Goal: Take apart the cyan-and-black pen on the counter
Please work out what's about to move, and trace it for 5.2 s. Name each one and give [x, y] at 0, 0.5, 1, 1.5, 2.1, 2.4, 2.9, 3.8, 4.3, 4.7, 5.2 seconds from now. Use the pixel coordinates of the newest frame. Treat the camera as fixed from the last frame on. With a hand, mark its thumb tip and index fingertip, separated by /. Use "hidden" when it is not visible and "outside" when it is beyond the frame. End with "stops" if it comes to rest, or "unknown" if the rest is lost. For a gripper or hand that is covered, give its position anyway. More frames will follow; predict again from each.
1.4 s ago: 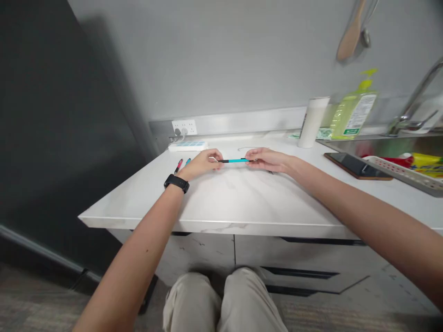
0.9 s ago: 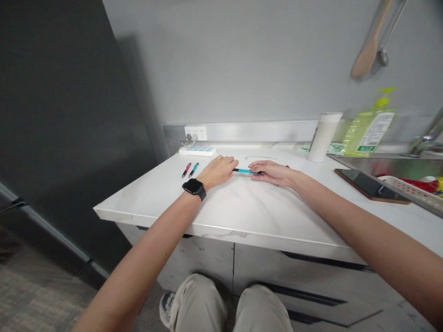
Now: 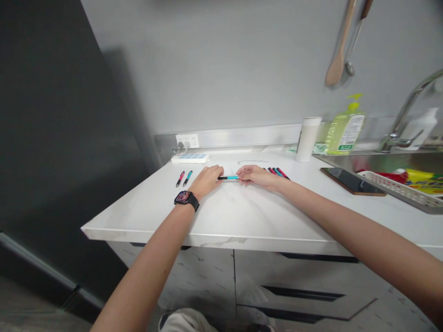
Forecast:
left hand: [221, 180]/[222, 178] [223, 180]/[223, 179] [222, 175]/[223, 176] [223, 181]/[221, 181] [225, 177]/[226, 177] [222, 177]/[222, 179] [225, 177]/[225, 178] [228, 178]/[229, 174] [226, 181]/[231, 176] [229, 184]/[232, 176] [228, 183]/[234, 178]
right hand: [239, 179]/[237, 175] [239, 181]/[236, 180] [240, 179]/[236, 178] [239, 176]/[233, 177] [242, 180]/[237, 183] [239, 180]/[236, 183] [240, 180]/[237, 185] [241, 175]/[237, 175] [242, 176]/[238, 176] stops

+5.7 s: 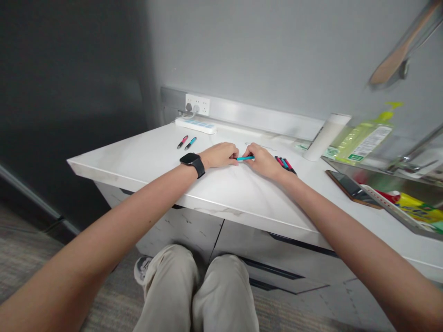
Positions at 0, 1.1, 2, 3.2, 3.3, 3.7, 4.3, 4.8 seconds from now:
thin white ink refill: hidden [231, 158] [235, 153] [253, 148] [254, 148] [250, 148] [254, 144] [259, 144]
left hand: [238, 164]/[236, 161] [222, 157]/[225, 159] [226, 154]/[229, 156] [236, 162]/[236, 152] [233, 161]/[234, 152] [229, 160]/[231, 156] [231, 161]/[232, 160] [237, 165]/[241, 166]
right hand: [247, 159]/[245, 159] [256, 158]/[249, 159] [251, 158]/[243, 158] [252, 147]/[251, 147] [252, 146]/[252, 146] [249, 147]/[251, 147] [251, 144]/[251, 144] [256, 145]/[256, 144]

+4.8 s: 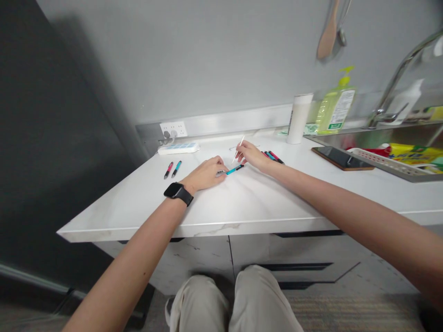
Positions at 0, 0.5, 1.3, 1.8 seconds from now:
black pen grip section: [220, 172] [210, 171] stops
thin white ink refill: [239, 148] [236, 160] [233, 168] [233, 173]
left hand: [225, 175]/[230, 174] [207, 174]/[210, 168] [208, 176]/[210, 171] [212, 175]/[212, 170]
right hand: [236, 150]/[236, 150] [233, 158]/[234, 159] [226, 166]/[225, 165] [228, 168]/[224, 165]

